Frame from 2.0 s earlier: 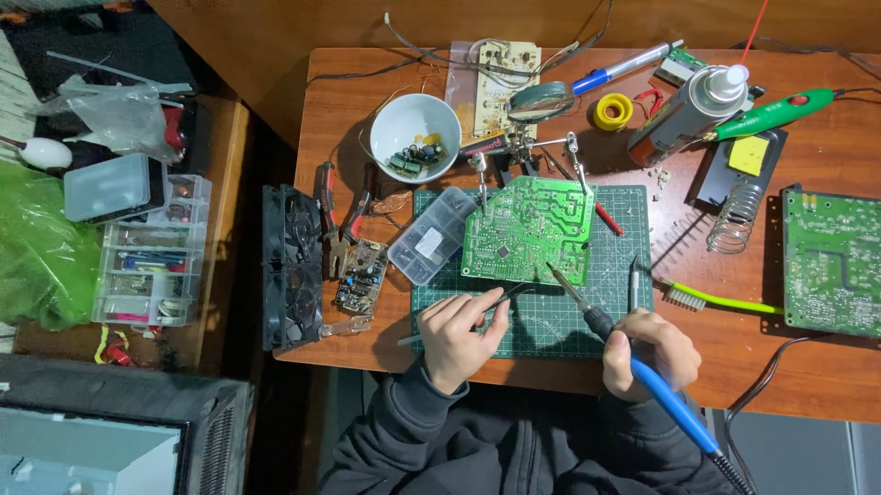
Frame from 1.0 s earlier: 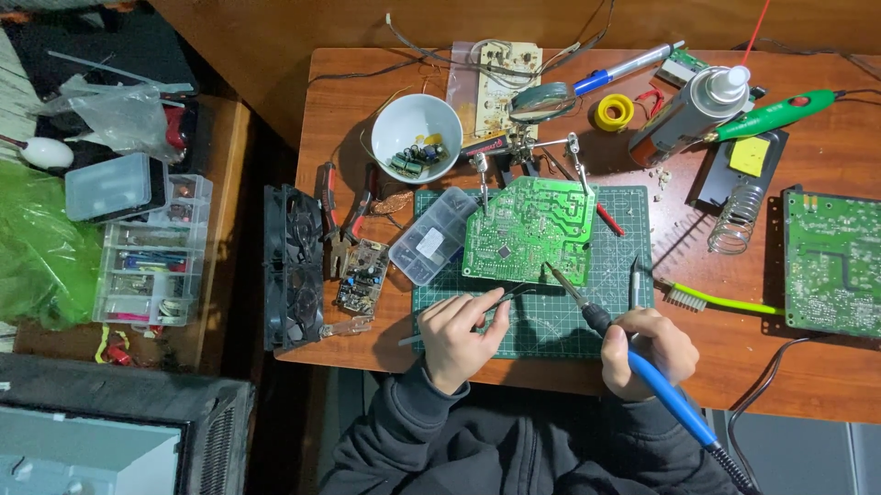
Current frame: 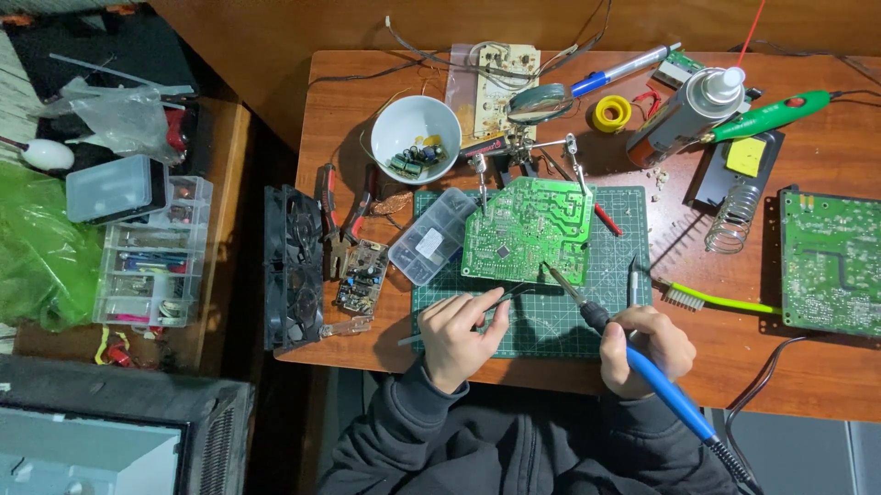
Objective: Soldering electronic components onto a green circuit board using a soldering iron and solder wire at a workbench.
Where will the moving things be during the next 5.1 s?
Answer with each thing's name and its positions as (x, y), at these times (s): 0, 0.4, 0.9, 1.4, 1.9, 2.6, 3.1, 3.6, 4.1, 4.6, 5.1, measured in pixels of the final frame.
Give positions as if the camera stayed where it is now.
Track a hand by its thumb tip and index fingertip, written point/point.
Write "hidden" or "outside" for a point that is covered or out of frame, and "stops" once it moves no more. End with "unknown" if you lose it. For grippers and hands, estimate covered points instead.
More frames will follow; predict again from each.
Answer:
blue-handled soldering iron: (641, 368) (643, 369) (642, 368) (642, 368) (642, 368) (660, 381) (658, 370) (644, 361) (651, 367) (643, 364) (643, 365)
right hand: (611, 316)/(610, 326) (613, 316)/(610, 326) (615, 318)/(611, 324) (610, 317)/(609, 325) (611, 317)/(609, 324) (642, 342)/(639, 348) (640, 334)/(640, 340) (619, 315)/(617, 326) (634, 334)/(635, 335) (617, 321)/(617, 325) (616, 322)/(615, 325)

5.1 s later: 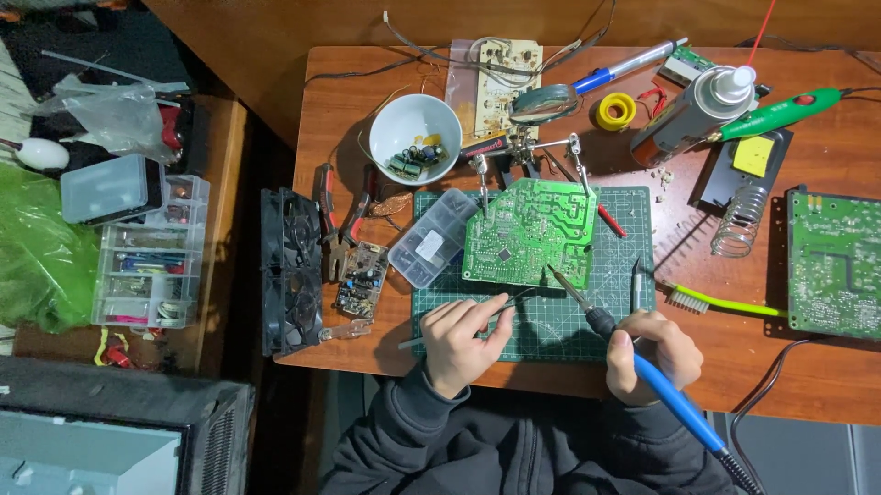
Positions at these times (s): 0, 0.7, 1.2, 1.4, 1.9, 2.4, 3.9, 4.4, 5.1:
blue-handled soldering iron: (648, 373) (649, 374) (647, 373) (644, 371) (641, 371) (640, 373) (642, 375) (659, 377) (685, 384)
solder wire with clear dispenser tube: (507, 302) (507, 304) (508, 305) (508, 305) (508, 305) (508, 304) (509, 304) (509, 305) (528, 316)
left hand: (509, 307)/(508, 298) (511, 309)/(508, 300) (513, 312)/(510, 300) (512, 311)/(509, 300) (513, 311)/(510, 300) (513, 310)/(508, 299) (514, 311)/(509, 300) (513, 313)/(510, 301) (529, 320)/(532, 312)
right hand: (620, 329)/(620, 332) (619, 326)/(619, 333) (617, 327)/(615, 332) (612, 327)/(610, 332) (606, 324)/(604, 330) (608, 326)/(606, 332) (607, 328)/(608, 333) (635, 336)/(632, 342) (673, 352)/(674, 356)

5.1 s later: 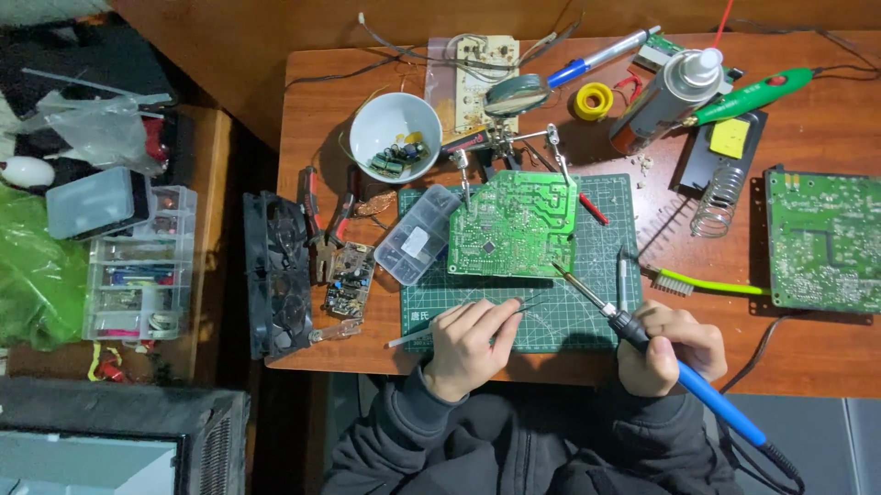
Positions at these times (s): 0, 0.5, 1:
solder wire with clear dispenser tube: (518, 307) (538, 294) (546, 296)
left hand: (519, 311)/(522, 303) (533, 305)/(539, 289) (538, 309)/(548, 292)

